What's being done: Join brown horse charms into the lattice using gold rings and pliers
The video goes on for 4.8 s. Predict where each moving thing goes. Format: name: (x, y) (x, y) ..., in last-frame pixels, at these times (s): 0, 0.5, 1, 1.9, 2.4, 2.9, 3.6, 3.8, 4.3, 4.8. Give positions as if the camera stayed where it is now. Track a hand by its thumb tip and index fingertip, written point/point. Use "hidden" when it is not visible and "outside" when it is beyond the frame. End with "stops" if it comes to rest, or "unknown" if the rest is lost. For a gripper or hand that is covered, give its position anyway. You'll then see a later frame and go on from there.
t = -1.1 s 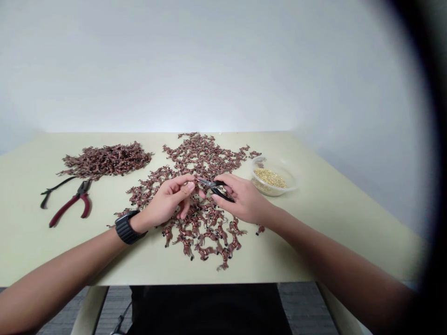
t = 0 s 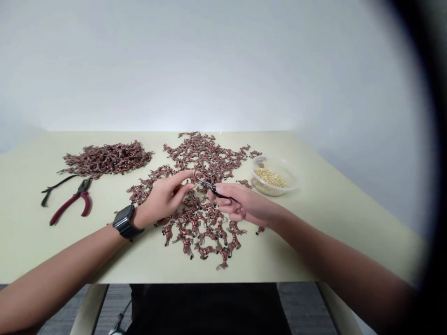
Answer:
left hand: (191, 188)/(196, 175) (196, 184)/(204, 178) (197, 185)/(205, 181) (197, 186)/(205, 189) (197, 186)/(204, 194) (198, 187)/(205, 196) (191, 189)/(199, 175) (195, 187)/(205, 180) (197, 186)/(207, 195) (197, 192)/(203, 184)
right hand: (215, 191)/(214, 202) (215, 196)/(213, 187) (216, 196)/(213, 189) (215, 195)/(215, 189) (217, 197)/(214, 187) (216, 198)/(214, 190) (216, 193)/(215, 201) (215, 196)/(215, 192) (215, 197)/(212, 190) (213, 195)/(212, 199)

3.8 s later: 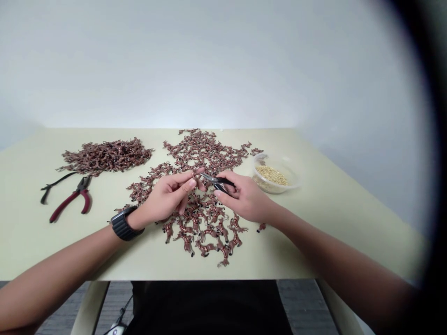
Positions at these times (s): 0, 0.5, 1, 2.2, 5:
black-handled pliers: (218, 183) (217, 185) (215, 187) (218, 184) (220, 193)
left hand: (196, 184)/(206, 177) (198, 184)/(208, 193) (198, 189)/(204, 181) (193, 179)/(195, 170) (184, 188)/(192, 185)
right hand: (216, 193)/(216, 189) (216, 195)/(213, 187) (214, 193)/(213, 197) (216, 193)/(218, 184) (265, 177)/(266, 180)

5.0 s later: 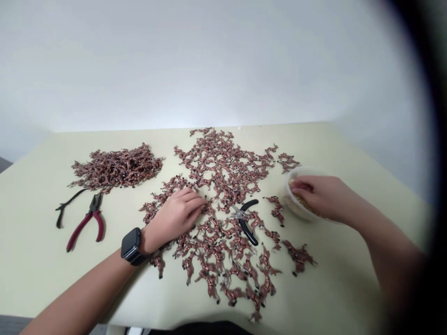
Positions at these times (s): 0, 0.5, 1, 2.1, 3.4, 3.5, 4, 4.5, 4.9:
left hand: (201, 208)/(210, 203) (170, 280)/(167, 294) (207, 216)/(215, 209) (204, 215)/(212, 208) (204, 215)/(212, 211) (204, 213)/(211, 211) (205, 211)/(208, 206) (208, 215)/(211, 211) (207, 219)/(211, 216)
right hand: (296, 189)/(296, 193) (331, 191)/(337, 195) (300, 193)/(310, 193) (297, 195)/(301, 197) (302, 183)/(304, 186) (298, 184)/(301, 188) (308, 171)/(302, 172) (242, 199)/(238, 201) (234, 204)/(229, 206)

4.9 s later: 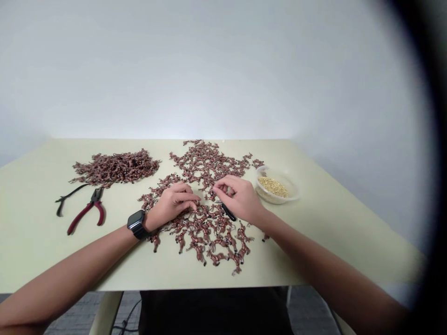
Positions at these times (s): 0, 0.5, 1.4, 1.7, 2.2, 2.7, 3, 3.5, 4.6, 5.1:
left hand: (197, 204)/(201, 203) (200, 202)/(203, 201) (204, 202)/(204, 201) (205, 205)/(202, 211) (204, 209)/(194, 219) (204, 211)/(190, 218) (205, 211)/(192, 219) (205, 211)/(192, 219) (204, 209)/(202, 209) (202, 205)/(203, 202)
right hand: (218, 189)/(214, 191) (207, 204)/(203, 205) (209, 198)/(206, 199) (208, 201)/(205, 203) (208, 203)/(205, 205) (208, 206)/(206, 210) (208, 207)/(205, 210) (209, 207)/(206, 210) (204, 209)/(204, 201) (263, 172)/(266, 178)

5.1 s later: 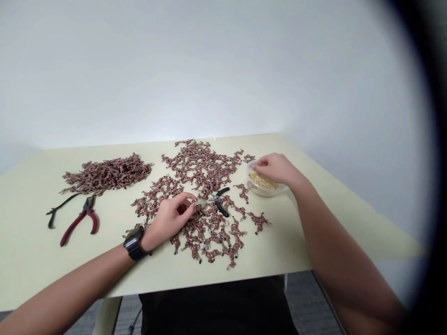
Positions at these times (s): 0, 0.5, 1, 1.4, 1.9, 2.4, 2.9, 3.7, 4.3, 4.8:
left hand: (195, 205)/(197, 202) (196, 207)/(198, 203) (196, 206)/(198, 203) (194, 206)/(196, 202) (195, 196)/(198, 198) (197, 199)/(199, 203) (200, 207)/(202, 206) (201, 210)/(200, 208) (202, 211)/(201, 209) (204, 214)/(203, 216)
right hand: (254, 168)/(257, 174) (258, 177)/(257, 180) (257, 176)/(262, 181) (257, 171)/(257, 174) (207, 190)/(204, 194) (204, 196)/(202, 199) (205, 200)/(202, 202) (204, 201)/(202, 204) (202, 204)/(203, 208) (203, 204)/(206, 206)

